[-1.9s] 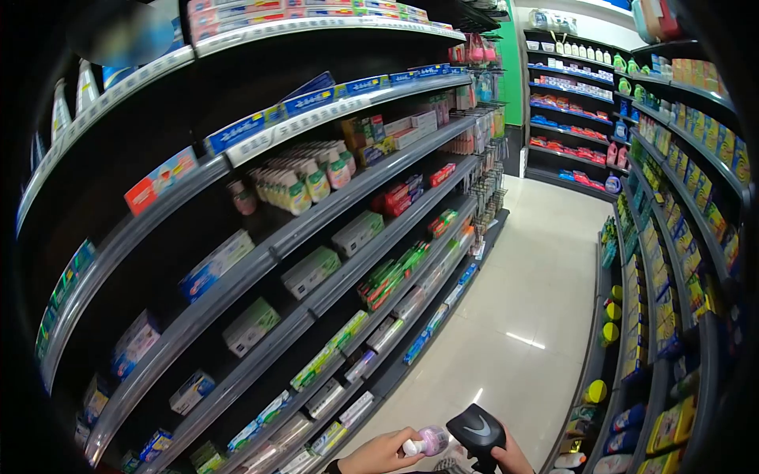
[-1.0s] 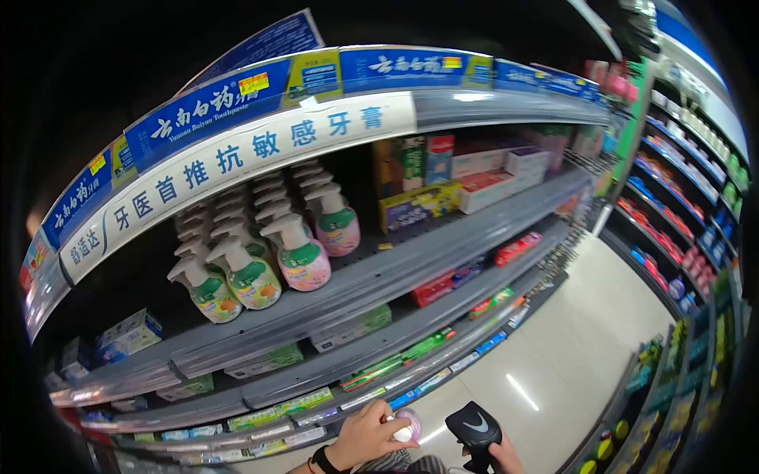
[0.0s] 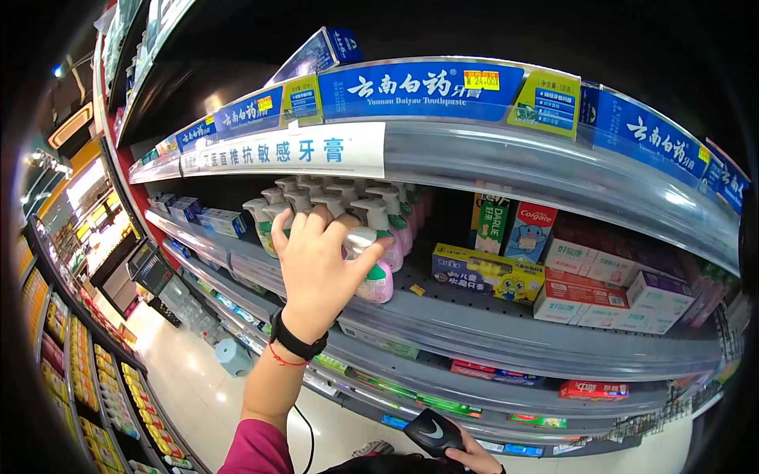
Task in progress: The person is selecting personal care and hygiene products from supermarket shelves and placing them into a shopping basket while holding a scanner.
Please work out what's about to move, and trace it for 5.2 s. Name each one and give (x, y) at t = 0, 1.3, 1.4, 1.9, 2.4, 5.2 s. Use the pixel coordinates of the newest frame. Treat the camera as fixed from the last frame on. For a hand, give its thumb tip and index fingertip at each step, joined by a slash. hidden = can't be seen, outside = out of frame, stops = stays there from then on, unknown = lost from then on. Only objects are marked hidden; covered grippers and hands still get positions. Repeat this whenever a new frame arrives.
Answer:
black handheld barcode scanner: (434, 434) (442, 441) (439, 442) (349, 447) (203, 435) hidden
left hand: (379, 241)/(353, 226) (384, 315)/(375, 292) (377, 321)/(368, 295) (258, 424)/(250, 412) (157, 464)/(150, 459) unknown
right hand: (440, 451)/(440, 416) (454, 454)/(451, 433) (450, 456)/(447, 433) (360, 451)/(358, 443) (202, 430)/(207, 437) unknown

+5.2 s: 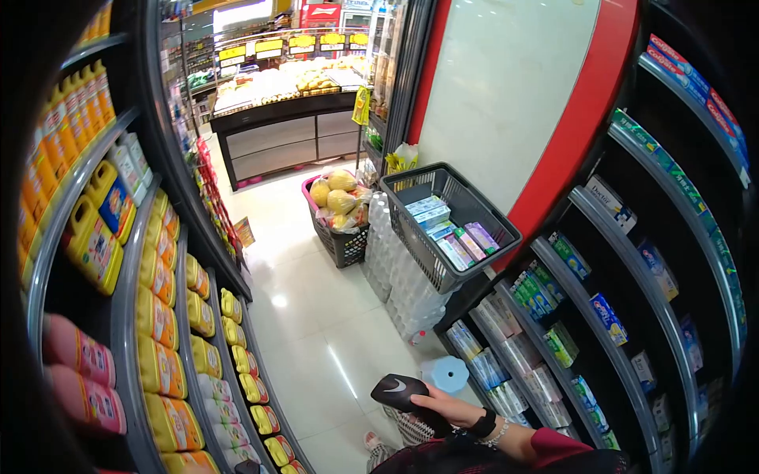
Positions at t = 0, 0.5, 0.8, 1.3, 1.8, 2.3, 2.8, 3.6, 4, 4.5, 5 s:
black handheld barcode scanner: hidden (466, 244) (500, 233) (503, 225) (453, 221) (470, 201) (509, 306) outside outside outside hidden
pink carton with green top: (470, 244) (470, 244) (470, 244) (486, 242) (496, 228) (467, 181) (500, 266) (549, 429) (617, 438) (637, 443) hidden

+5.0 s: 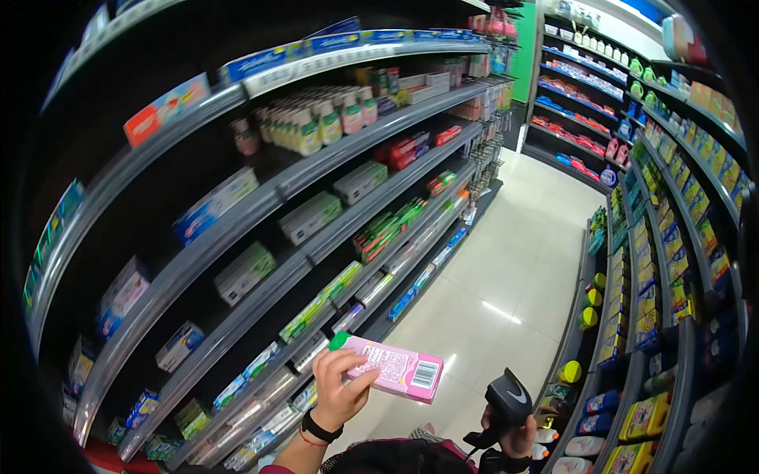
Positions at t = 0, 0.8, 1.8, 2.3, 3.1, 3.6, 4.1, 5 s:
black handheld barcode scanner: (509, 399) (535, 215) (515, 127) (519, 120) (509, 119) (508, 123) (515, 147) (541, 255)
pink carton with green top: (389, 367) (497, 199) (508, 83) (493, 62) (483, 65) (502, 51) (502, 51) hidden
left hand: (366, 374)/(376, 370) (500, 217)/(498, 198) (509, 92)/(503, 80) (491, 61)/(491, 54) (481, 69)/(481, 52) (514, 55)/(508, 60) (562, 78)/(553, 80) (636, 160)/(632, 165)
right hand: (533, 417)/(497, 390) (551, 218)/(531, 225) (522, 123)/(512, 130) (526, 116)/(515, 123) (516, 114)/(506, 122) (514, 116)/(504, 126) (518, 139)/(515, 149) (541, 237)/(532, 261)

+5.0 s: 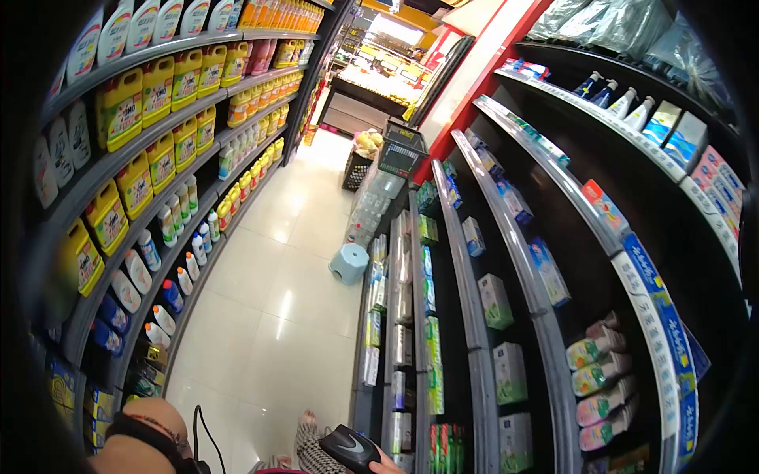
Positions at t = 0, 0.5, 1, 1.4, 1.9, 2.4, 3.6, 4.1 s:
black handheld barcode scanner: (350, 448) (349, 265) (345, 181) (330, 135) (334, 120) (379, 112) (410, 115) (412, 117)
left hand: outside (425, 116)/(427, 120) (327, 88)/(327, 88) (338, 49)/(336, 50) (351, 54)/(351, 52) (385, 75)/(384, 73) (408, 122)/(410, 125) (413, 138)/(419, 138)
right hand: (369, 464)/(355, 441) (363, 266)/(349, 262) (352, 177)/(347, 183) (337, 129)/(333, 140) (341, 116)/(335, 125) (383, 109)/(381, 115) (410, 111)/(412, 121) (410, 113)/(414, 122)

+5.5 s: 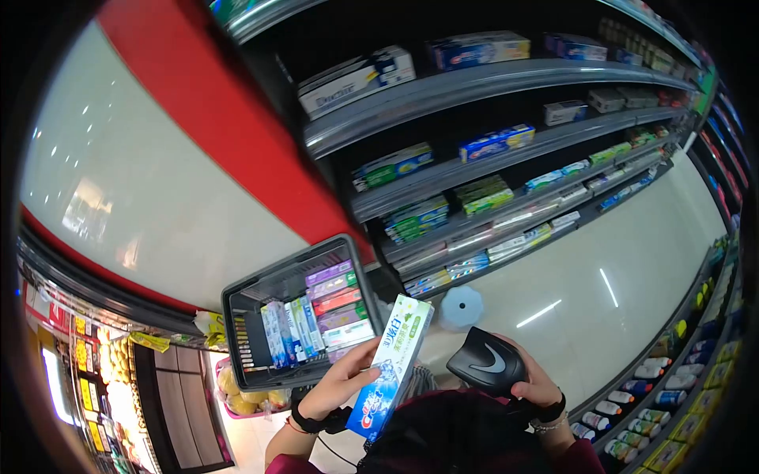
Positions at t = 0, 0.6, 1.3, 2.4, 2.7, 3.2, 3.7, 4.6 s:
black handheld barcode scanner: (486, 363) (659, 343) (681, 249) (678, 128) (683, 121) (682, 121) (682, 123) (673, 136)
blue and white Crest toothpaste box: (390, 367) (569, 273) (640, 208) (649, 75) (645, 62) (643, 64) stops
left hand: (377, 369)/(382, 337) (613, 292)/(611, 260) (660, 197)/(661, 184) (675, 70)/(677, 66) (669, 61)/(670, 58) (666, 61)/(665, 55) (661, 65)/(657, 53) (671, 90)/(670, 81)
right hand: (515, 389)/(490, 332) (673, 358)/(652, 329) (691, 258)/(679, 258) (685, 131)/(673, 125) (690, 124)/(679, 120) (689, 124)/(677, 119) (690, 126)/(678, 122) (682, 136)/(670, 136)

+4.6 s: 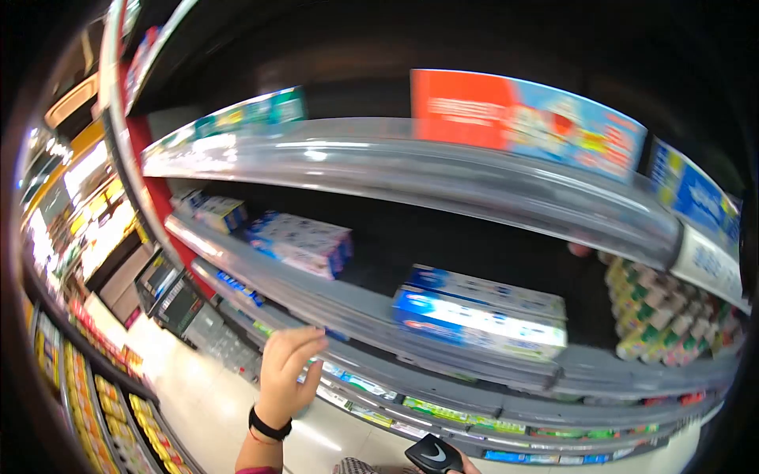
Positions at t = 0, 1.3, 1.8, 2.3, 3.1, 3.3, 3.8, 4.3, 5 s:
black handheld barcode scanner: (434, 455) (158, 419) (127, 346) (148, 301) (163, 288) (164, 298) (139, 304) (121, 369) outside
purple carton with green top: hidden hidden (187, 293) (187, 293) (193, 282) (178, 263) (155, 287) (169, 357) outside
left hand: (317, 360)/(324, 343) (134, 461)/(134, 458) (104, 341)/(104, 337) (119, 288)/(120, 284) (177, 273)/(180, 266) (161, 257)/(164, 249) (135, 267)/(141, 275) (134, 334)/(146, 354) (218, 469)/outside
right hand: outside/(442, 450) (154, 420)/(163, 414) (123, 345)/(131, 345) (144, 303)/(155, 299) (154, 289)/(166, 293) (156, 298)/(169, 303) (127, 306)/(148, 308) (109, 372)/(134, 375) outside

